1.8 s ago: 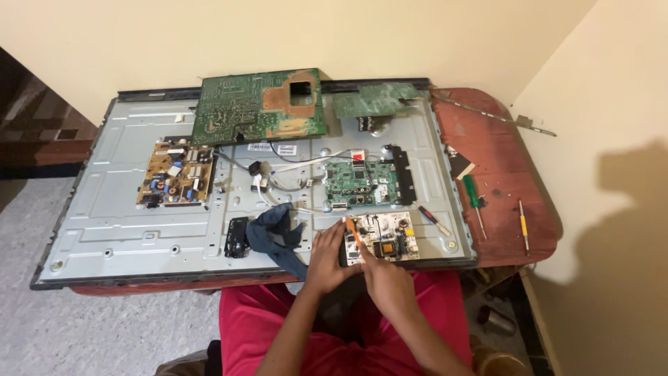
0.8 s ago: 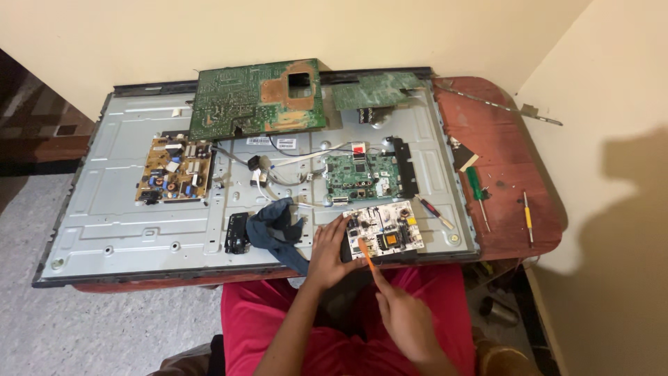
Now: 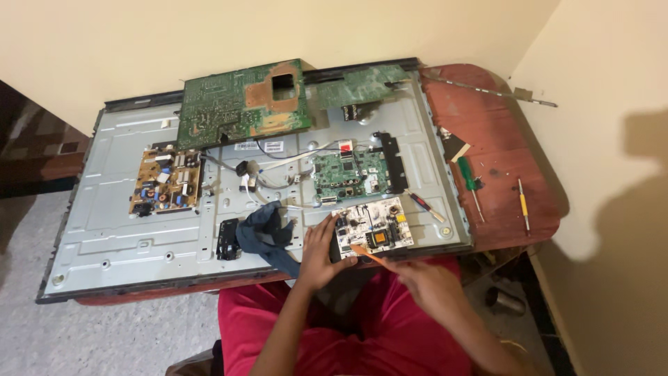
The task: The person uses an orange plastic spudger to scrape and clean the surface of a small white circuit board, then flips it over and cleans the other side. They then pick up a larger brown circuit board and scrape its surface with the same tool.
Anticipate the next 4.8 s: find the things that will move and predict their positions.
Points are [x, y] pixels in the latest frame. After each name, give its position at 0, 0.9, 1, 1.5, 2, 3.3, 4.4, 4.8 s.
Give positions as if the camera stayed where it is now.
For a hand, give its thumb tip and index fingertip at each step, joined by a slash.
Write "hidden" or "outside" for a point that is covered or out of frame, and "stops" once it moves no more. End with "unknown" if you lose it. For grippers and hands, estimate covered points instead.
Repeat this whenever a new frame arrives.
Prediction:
orange toothbrush-like cleaning tool: [376, 259] [364, 260] [378, 245] [395, 238] [405, 232] [407, 228] [380, 237] [411, 224]
right hand: [404, 276]/[393, 261] [402, 279]/[378, 255] [414, 269]/[395, 249] [425, 260]/[406, 239] [427, 261]/[409, 235] [430, 252]/[414, 233] [410, 266]/[401, 240] [434, 255]/[428, 225]

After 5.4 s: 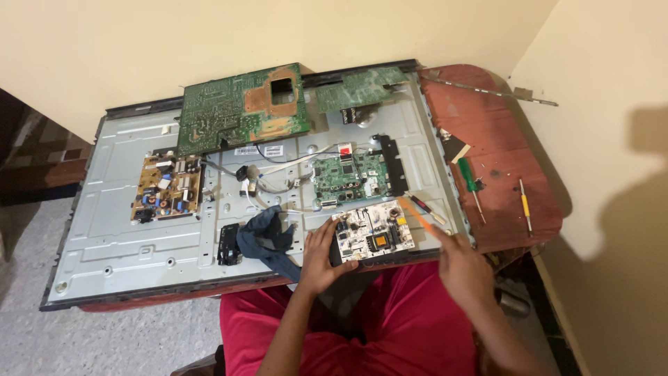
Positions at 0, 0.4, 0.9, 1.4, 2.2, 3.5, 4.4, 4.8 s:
orange toothbrush-like cleaning tool: [423, 221] [430, 231] [429, 228] [439, 231] [436, 229] [438, 213] [461, 291] [473, 307]
small white circuit board: [374, 231] [376, 232] [376, 231] [378, 229] [349, 263] [238, 215] [257, 201] [257, 201]
brown circuit board with green underside: [359, 90] [359, 90] [359, 90] [359, 90] [359, 90] [359, 90] [322, 135] [311, 93]
left hand: [359, 265]/[336, 219] [359, 265]/[337, 220] [359, 265]/[337, 220] [359, 265]/[336, 219] [358, 245]/[334, 218] [224, 195]/[203, 186] [280, 167]/[293, 154] [257, 140]/[250, 124]
right hand: [440, 251]/[431, 226] [446, 256]/[436, 234] [452, 251]/[441, 229] [460, 243]/[453, 235] [462, 245]/[455, 229] [463, 230]/[456, 217] [498, 319]/[491, 295] [506, 330]/[499, 309]

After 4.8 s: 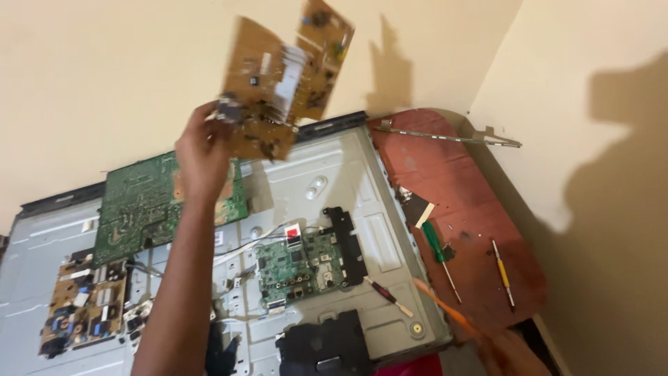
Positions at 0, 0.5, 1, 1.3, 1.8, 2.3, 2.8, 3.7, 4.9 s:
orange toothbrush-like cleaning tool: [451, 311] [446, 245] [424, 222] [418, 235] [378, 243] [371, 241] [376, 242] [366, 245] [368, 241]
brown circuit board with green underside: [282, 87] [334, 239] [347, 232] [346, 239] [345, 243] [346, 238] [347, 237] [346, 236] [345, 243]
left hand: [230, 130]/[222, 111] [270, 263]/[270, 256] [310, 267]/[306, 257] [316, 277]/[310, 264] [287, 231]/[292, 222] [306, 229]/[304, 217] [307, 230]/[308, 222] stops
right hand: [482, 336]/[476, 315] [447, 269]/[448, 258] [433, 241]/[435, 232] [428, 250]/[432, 236] [392, 269]/[391, 237] [388, 281]/[383, 245] [394, 277]/[386, 247] [381, 278]/[374, 244] [377, 273]/[373, 243]

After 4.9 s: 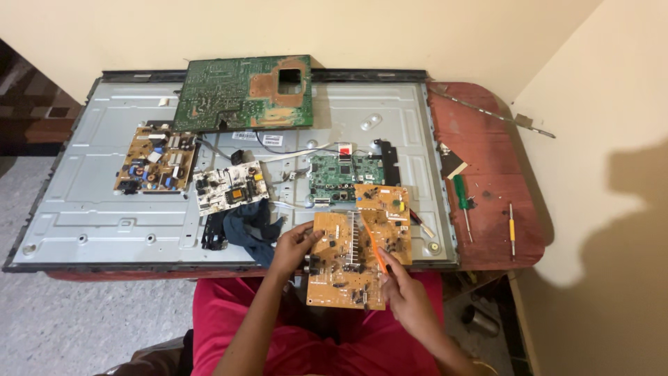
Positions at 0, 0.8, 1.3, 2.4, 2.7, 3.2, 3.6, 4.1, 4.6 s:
orange toothbrush-like cleaning tool: [376, 249] [377, 259] [375, 257] [372, 264] [372, 267] stops
right hand: [383, 280]/[381, 251] [385, 284]/[386, 262] [385, 285]/[385, 260] [383, 294]/[384, 268] [383, 297]/[382, 266] [389, 296]/[387, 266] [387, 297]/[386, 268] stops

